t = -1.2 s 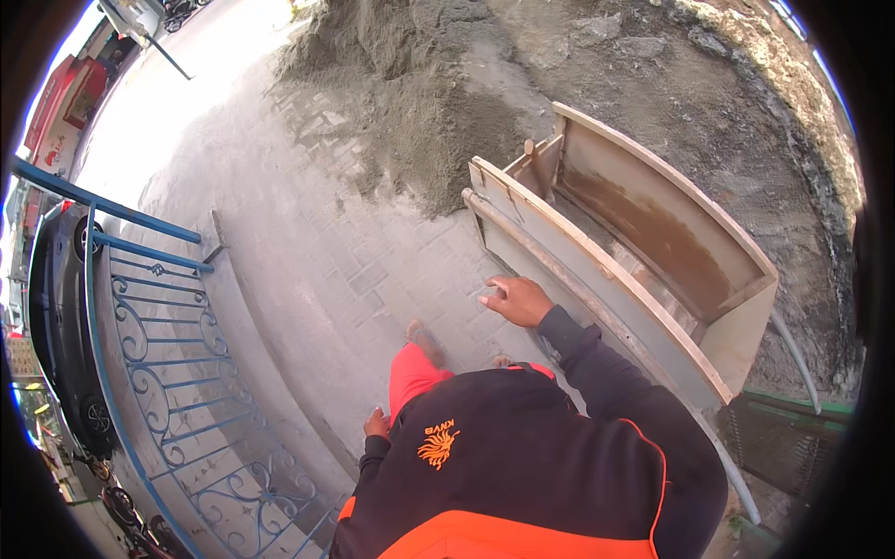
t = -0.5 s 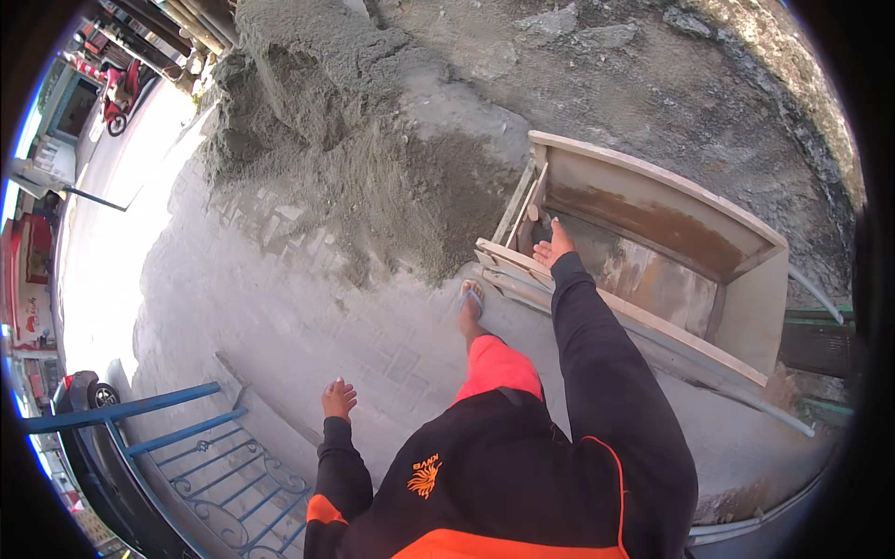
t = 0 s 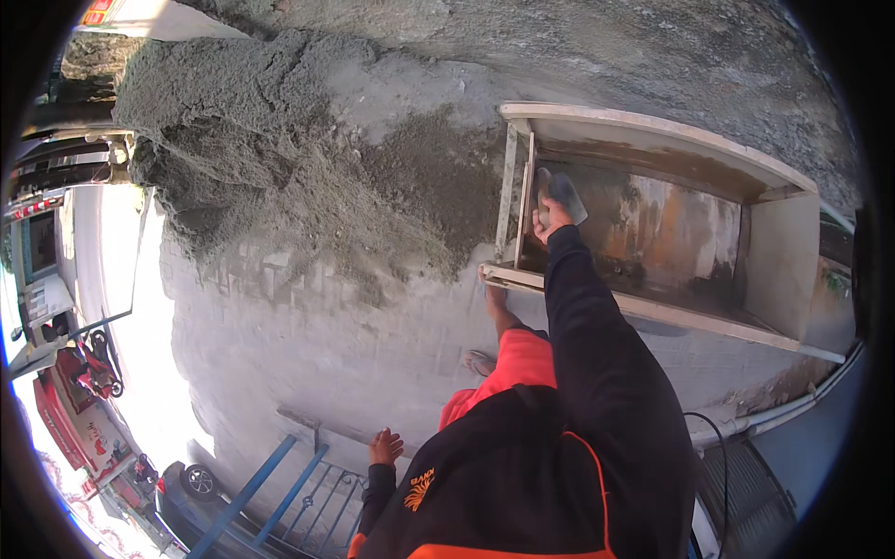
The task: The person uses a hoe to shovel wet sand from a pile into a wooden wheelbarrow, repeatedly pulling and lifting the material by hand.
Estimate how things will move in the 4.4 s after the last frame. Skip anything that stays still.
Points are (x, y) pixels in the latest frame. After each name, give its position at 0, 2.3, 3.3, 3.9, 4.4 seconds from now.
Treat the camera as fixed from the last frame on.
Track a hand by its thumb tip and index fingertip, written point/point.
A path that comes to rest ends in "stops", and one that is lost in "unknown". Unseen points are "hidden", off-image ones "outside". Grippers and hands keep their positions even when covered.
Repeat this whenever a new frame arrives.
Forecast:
hoe with wooden handle: (551, 203) (322, 284) (325, 291) (328, 293) (324, 284)
left hand: (386, 429)/(390, 431) (311, 315)/(309, 319) (300, 340)/(300, 346) (302, 338)/(303, 340) (302, 301)/(309, 298)
right hand: (545, 197)/(545, 201) (553, 230)/(558, 240) (550, 206)/(550, 217) (552, 223)/(550, 229) (544, 224)/(548, 226)

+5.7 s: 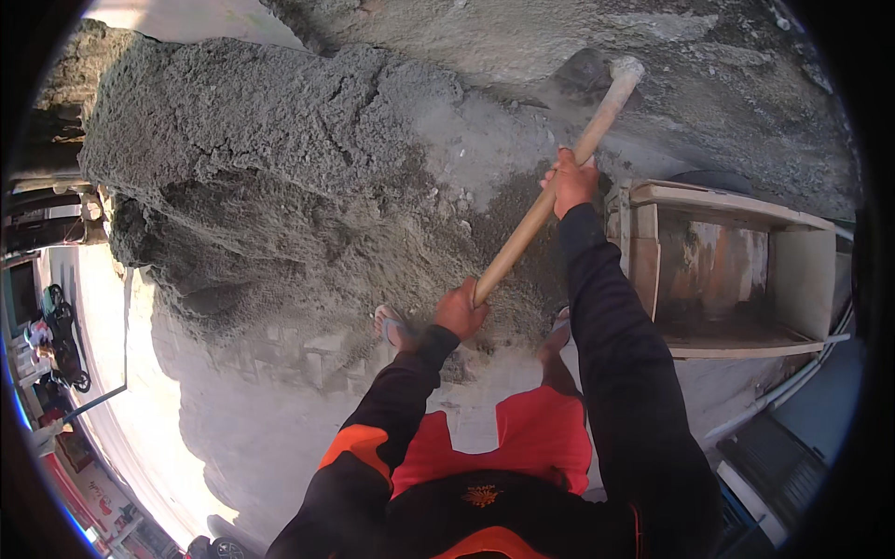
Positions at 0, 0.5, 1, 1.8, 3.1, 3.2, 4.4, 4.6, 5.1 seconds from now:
hoe with wooden handle: (566, 175) (471, 269) (515, 271) (746, 332) (524, 163) (509, 173) (763, 316) (743, 317) (800, 255)
left hand: (484, 307)/(474, 296) (457, 354)/(443, 345) (473, 338)/(493, 345) (747, 435)/(721, 446) (470, 304)/(459, 295) (466, 314)/(454, 306) (746, 463)/(724, 457) (663, 441)/(652, 423) (657, 343)/(657, 326)
right hand: (553, 151)/(559, 156) (474, 241)/(474, 242) (500, 236)/(500, 240) (748, 293)/(747, 300) (511, 154)/(519, 155) (500, 169)/(507, 170) (740, 269)/(740, 275) (738, 297)/(738, 300) (797, 248)/(798, 245)

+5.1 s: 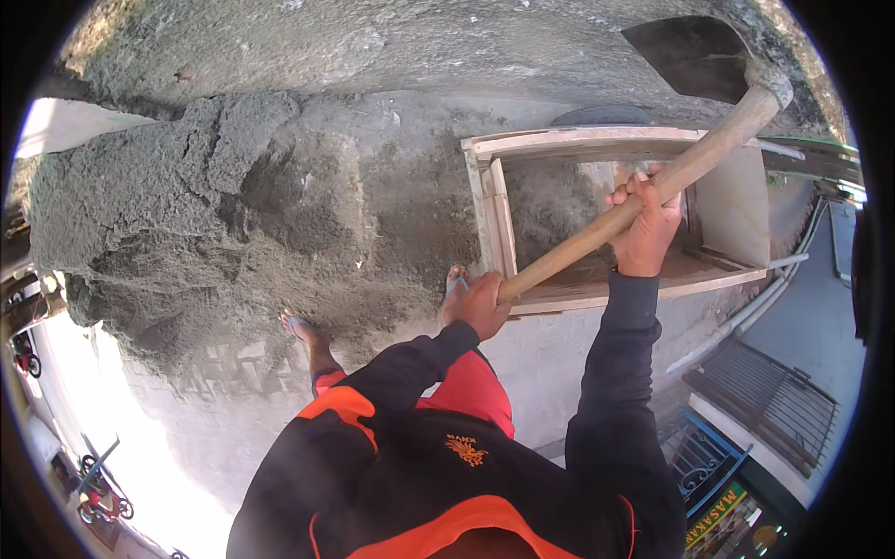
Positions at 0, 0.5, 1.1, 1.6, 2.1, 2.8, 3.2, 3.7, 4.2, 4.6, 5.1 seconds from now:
hoe with wooden handle: (664, 182) (355, 277) (375, 249) (591, 253) (648, 200) (329, 270) (320, 249) (530, 267) (581, 249) (548, 157) (344, 239)
left hand: (501, 304)/(497, 286) (337, 367)/(330, 360) (345, 371)/(350, 319) (524, 438)/(522, 395) (498, 323)/(495, 311) (307, 366)/(300, 365) (272, 329)/(275, 308) (467, 515)/(498, 398) (450, 333)/(443, 323) (422, 306)/(417, 289) (337, 336)/(332, 336)
right hand: (637, 174)/(646, 171) (360, 250)/(364, 252) (389, 215)/(392, 219) (581, 223)/(582, 226) (613, 195)/(619, 200) (326, 258)/(330, 262) (333, 228)/(334, 230) (523, 215)/(522, 221) (562, 240)/(565, 243) (490, 155)/(507, 148) (345, 224)/(352, 224)

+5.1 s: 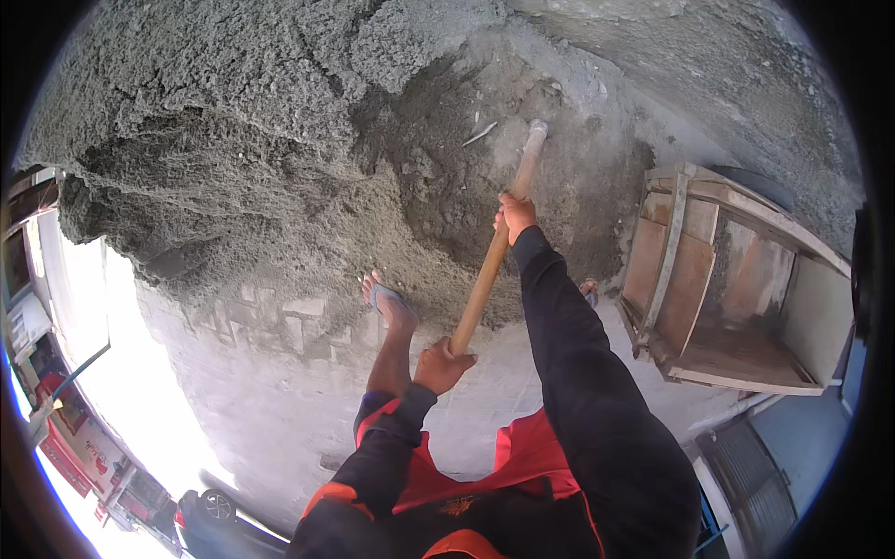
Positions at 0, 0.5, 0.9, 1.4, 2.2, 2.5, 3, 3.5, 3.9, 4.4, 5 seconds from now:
hoe with wooden handle: (509, 217) (650, 281) (800, 400) (781, 344) (441, 196) (473, 186) (828, 370) (768, 338) hidden (440, 251) (617, 267)
left hand: (472, 354)/(457, 348) (675, 522)/(681, 430) unknown
right hand: (504, 192)/(509, 195) (602, 205)/(600, 208) (784, 322)/(780, 327) (780, 341)/(780, 339) (437, 158)/(446, 160) (474, 143)/(474, 146) (766, 268)/(766, 274) (761, 329)/(760, 330) unknown

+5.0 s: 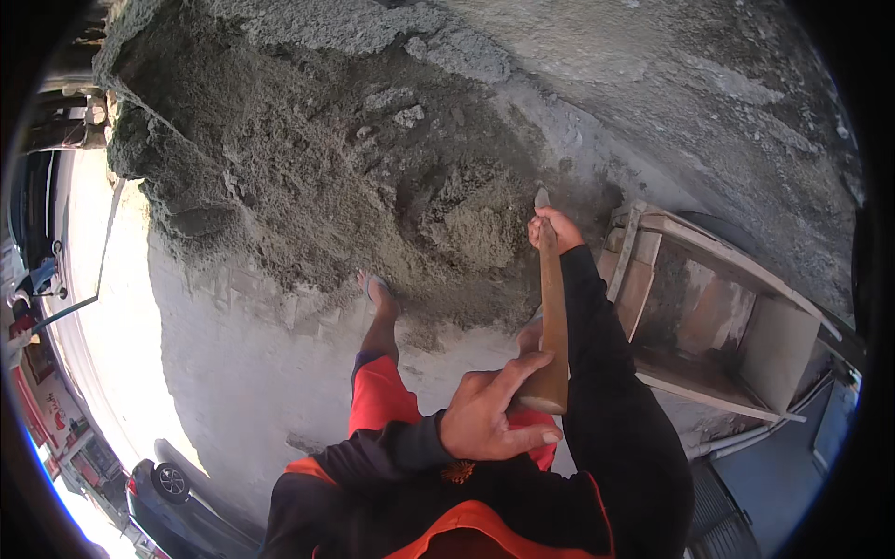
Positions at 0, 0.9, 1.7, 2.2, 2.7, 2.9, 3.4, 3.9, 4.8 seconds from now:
hoe with wooden handle: (548, 252) (721, 334) (468, 265) (528, 276) (699, 365) (678, 348) (756, 300) (522, 247) (719, 352)
left hand: (552, 442)/(541, 354) (575, 371)/(573, 360) (407, 359)/(398, 353) (527, 393)/(506, 333) (622, 479)/(617, 426) (551, 385)/(551, 371) (588, 340)/(585, 329) (483, 336)/(468, 332) unknown
right hand: (536, 208)/(540, 215) (729, 326)/(729, 325) (472, 246)/(473, 248) (516, 241)/(515, 244) (687, 329)/(684, 334) (689, 339)/(688, 341) (762, 298)/(763, 290) (523, 228)/(525, 233) (709, 354)/(710, 351)

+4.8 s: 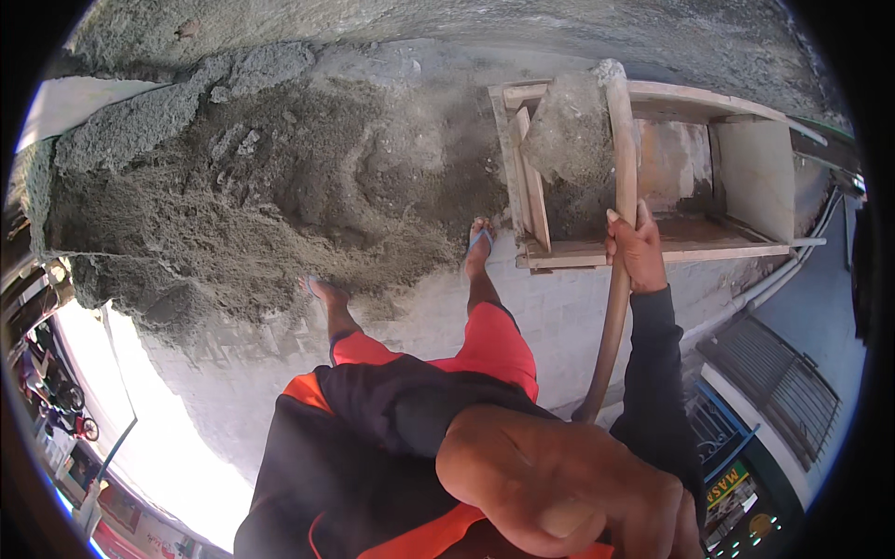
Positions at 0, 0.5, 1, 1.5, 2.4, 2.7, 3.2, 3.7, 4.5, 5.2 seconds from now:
hoe with wooden handle: (625, 203) (662, 152) (404, 235) (425, 231) (639, 178) (489, 80) (361, 170) (440, 178) (638, 191) (352, 244)
left hand: (485, 465)/outside (546, 293)/(533, 266) (397, 313)/(390, 318) (445, 326)/(453, 328) (521, 296)/(514, 286) (398, 208)/(392, 198) (357, 243)/(352, 247) (479, 274)/(517, 292) (530, 299)/(525, 287) (357, 329)/(350, 327)
right hand: (608, 210)/(614, 207) (625, 136)/(643, 136) (399, 225)/(406, 223) (426, 214)/(430, 218) (607, 181)/(617, 175) (433, 98)/(450, 97) (362, 152)/(367, 157) (433, 164)/(439, 169) (603, 213)/(613, 206) (347, 239)/(352, 242)

